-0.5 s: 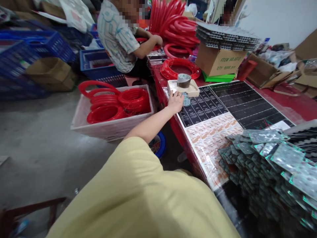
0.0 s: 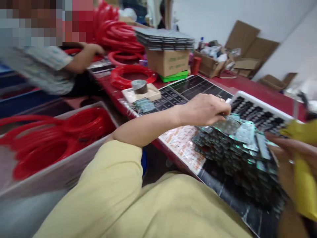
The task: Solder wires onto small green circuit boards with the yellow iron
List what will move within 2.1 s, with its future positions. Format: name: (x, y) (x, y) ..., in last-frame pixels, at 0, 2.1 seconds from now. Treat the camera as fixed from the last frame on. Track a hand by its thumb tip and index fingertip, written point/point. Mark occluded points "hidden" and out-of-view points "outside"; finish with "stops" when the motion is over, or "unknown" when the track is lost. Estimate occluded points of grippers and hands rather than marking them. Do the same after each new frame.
yellow soldering iron: (305, 169) outside
left hand: (220, 118)/(222, 116) (261, 116)/(259, 122)
right hand: (258, 148)/(272, 141) (307, 152)/(313, 153)

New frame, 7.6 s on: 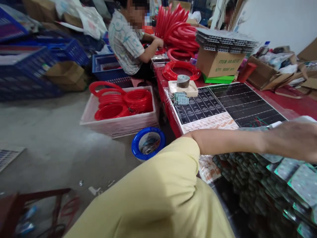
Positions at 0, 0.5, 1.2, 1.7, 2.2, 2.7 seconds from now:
small green circuit board: hidden (183, 98) outside outside outside outside
left hand: outside (183, 102)/(184, 96) outside outside outside outside

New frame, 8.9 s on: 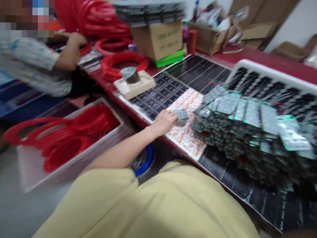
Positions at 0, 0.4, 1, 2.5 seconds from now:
small green circuit board: hidden (216, 130) outside outside
small stack of green circuit boards: (180, 116) (184, 119) (193, 125) (193, 125)
left hand: (175, 123)/(175, 122) (214, 127)/(216, 127) outside (306, 178)/outside

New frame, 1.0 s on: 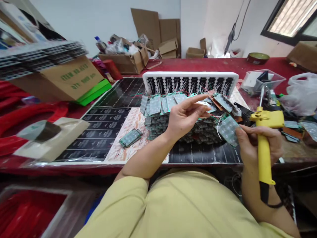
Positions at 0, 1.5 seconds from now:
yellow soldering iron: (264, 145) (268, 160)
small green circuit board: (229, 130) (233, 138)
left hand: (210, 107)/(210, 98) (206, 126)/(214, 121)
right hand: (235, 131)/(248, 133) (238, 141)/(252, 144)

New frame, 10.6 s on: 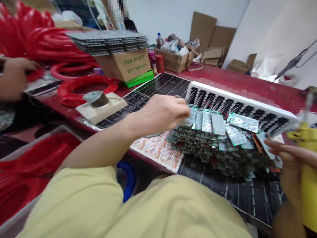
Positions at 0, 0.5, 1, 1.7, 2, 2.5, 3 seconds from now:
yellow soldering iron: (308, 169) outside outside (316, 177) (315, 179) (312, 178) (309, 183)
small green circuit board: (188, 116) (289, 137) (292, 143) (288, 146) (290, 150) (286, 149) (284, 150)
left hand: (182, 115)/(183, 118) (283, 105)/(277, 103) outside/(285, 116) outside/(281, 115) outside/(274, 123) (314, 135)/(270, 130) (299, 130)/(287, 127)
right hand: (268, 150)/(278, 144) (286, 142)/(313, 149) (286, 145)/(306, 151) (277, 147)/(297, 152) (280, 148)/(295, 153) (277, 148)/(290, 151) (277, 154)/(298, 161)

